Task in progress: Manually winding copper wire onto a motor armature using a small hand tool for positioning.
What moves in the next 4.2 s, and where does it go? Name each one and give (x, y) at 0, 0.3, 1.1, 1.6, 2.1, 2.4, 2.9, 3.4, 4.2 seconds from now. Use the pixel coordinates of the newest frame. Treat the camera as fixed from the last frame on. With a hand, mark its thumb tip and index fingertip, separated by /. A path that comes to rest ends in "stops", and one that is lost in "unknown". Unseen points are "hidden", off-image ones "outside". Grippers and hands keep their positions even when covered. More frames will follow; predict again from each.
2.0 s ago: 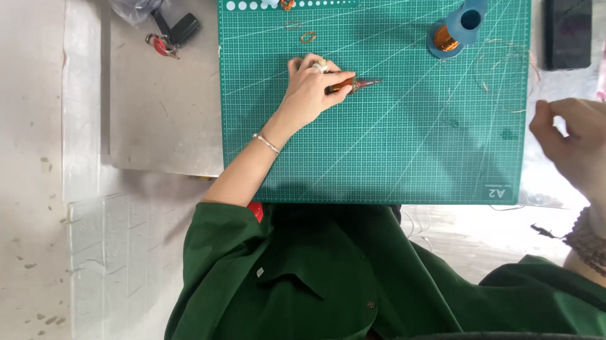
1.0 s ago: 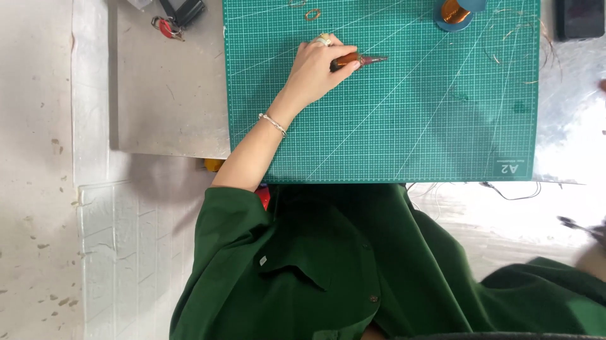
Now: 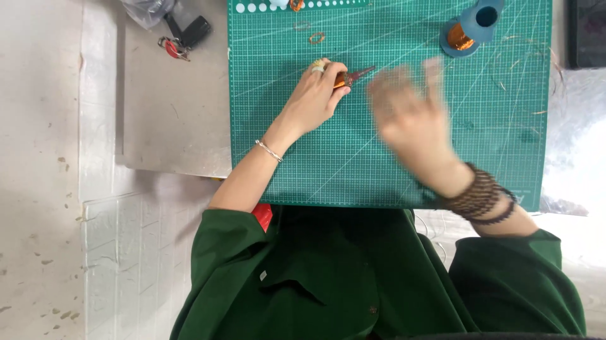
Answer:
copper-wound motor armature: (340, 80) (340, 77) (340, 84) (347, 90) (349, 93) (346, 93) stops
left hand: (349, 89)/(346, 75) (349, 85)/(349, 76) (354, 88)/(358, 78) (354, 92)/(366, 77) (357, 92)/(368, 83) (352, 97)/(368, 83) (352, 95)/(364, 89) (359, 98)/(366, 94) (350, 108)/(362, 85)
right hand: (403, 97)/(379, 80) (363, 80)/(361, 77) (369, 103)/(359, 104) (360, 98)/(376, 94) (367, 95)/(377, 100) (366, 98)/(378, 100) (366, 99)/(373, 98) (362, 106)/(375, 106) (383, 87)/(379, 87)

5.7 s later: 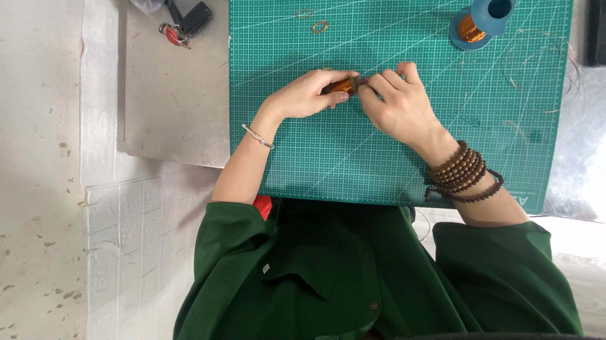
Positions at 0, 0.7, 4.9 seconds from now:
copper-wound motor armature: (342, 87) (343, 87) (231, 39)
left hand: (348, 97)/(361, 76) (350, 95)/(363, 77) (214, 20)/(218, 25)
right hand: (364, 82)/(368, 91) (402, 75)/(403, 91) outside

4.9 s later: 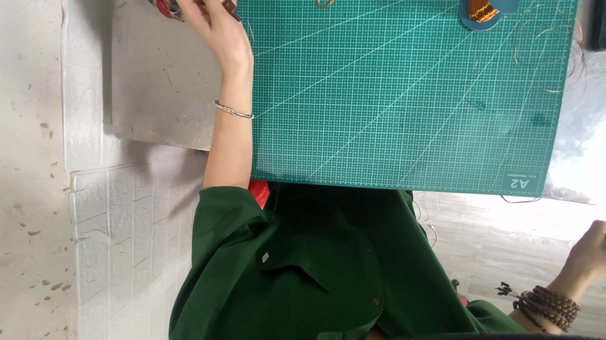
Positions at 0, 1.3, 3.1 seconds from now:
copper-wound motor armature: (225, 6) (315, 19) (336, 30)
left hand: outside (323, 26)/(328, 1) (345, 35)/(348, 15)
right hand: (597, 231)/(603, 243) (365, 53)/(362, 38) (489, 59)/(489, 46)

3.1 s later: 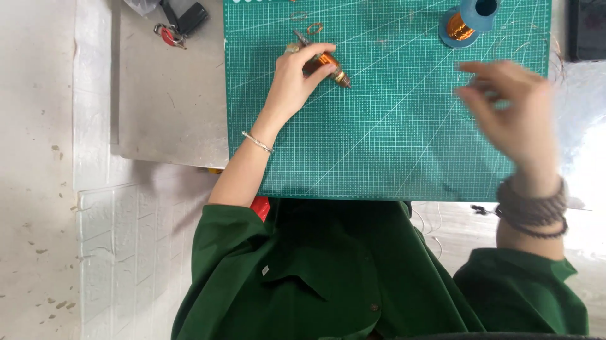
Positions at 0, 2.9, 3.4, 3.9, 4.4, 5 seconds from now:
thin copper wire strand: hidden hidden hidden (409, 76) (374, 98) (380, 82)
left hand: (334, 67)/(336, 48) (261, 16)/(275, 27) (331, 106)/(337, 101) (355, 94)/(355, 75) (358, 99)/(358, 99) (351, 93)/(353, 95)

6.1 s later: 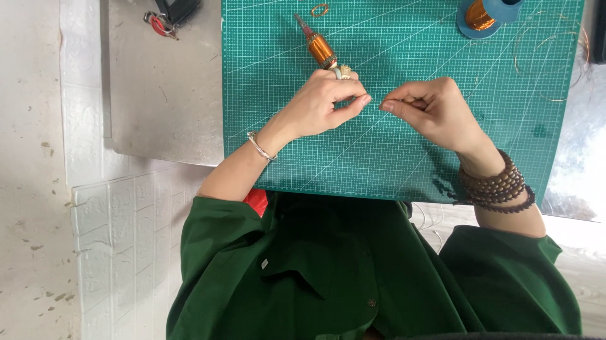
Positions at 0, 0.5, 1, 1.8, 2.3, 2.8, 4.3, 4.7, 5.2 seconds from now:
copper-wound motor armature: (320, 49) (320, 49) (337, 58) stops
thin copper wire strand: (375, 102) (380, 68) (395, 57) (359, 49) (425, 35) (488, 83) hidden (395, 92) (399, 99)
left hand: (371, 100)/(354, 114) (303, 28)/(319, 24) (328, 63)/(343, 47) (287, 35)/(300, 27) (335, 68)/(340, 65) (364, 97)/(371, 89) (391, 142)/(391, 130) (396, 120)/(393, 80) (399, 104)/(397, 95)
right hand: (384, 107)/(379, 109) (427, 54)/(420, 65) (440, 33)/(437, 43) outside unknown

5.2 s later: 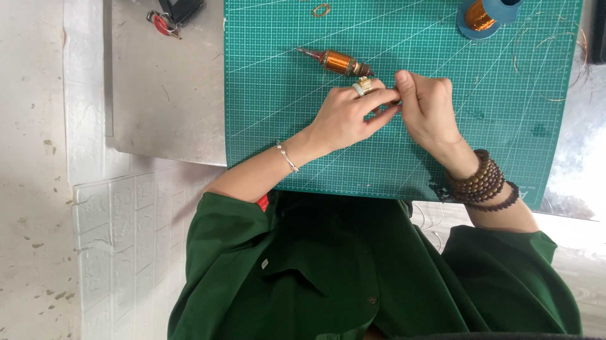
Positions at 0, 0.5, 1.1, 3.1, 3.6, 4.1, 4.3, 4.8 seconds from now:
thin copper wire strand: (399, 100) (399, 87) (390, 57) (367, 58) (374, 76) (375, 79) (375, 80) (376, 84)
left hand: (399, 105)/(396, 96) (391, 99)/(396, 91) (339, 51)/(346, 41) (346, 54)/(350, 58) unknown
right hand: (399, 74)/(407, 104) (405, 71)/(392, 90) (449, 51)/(455, 78) (385, 57)/(385, 61) (385, 53)/(387, 57) (384, 58)/(383, 63) (383, 60)/(381, 66) (378, 69)/(381, 75)

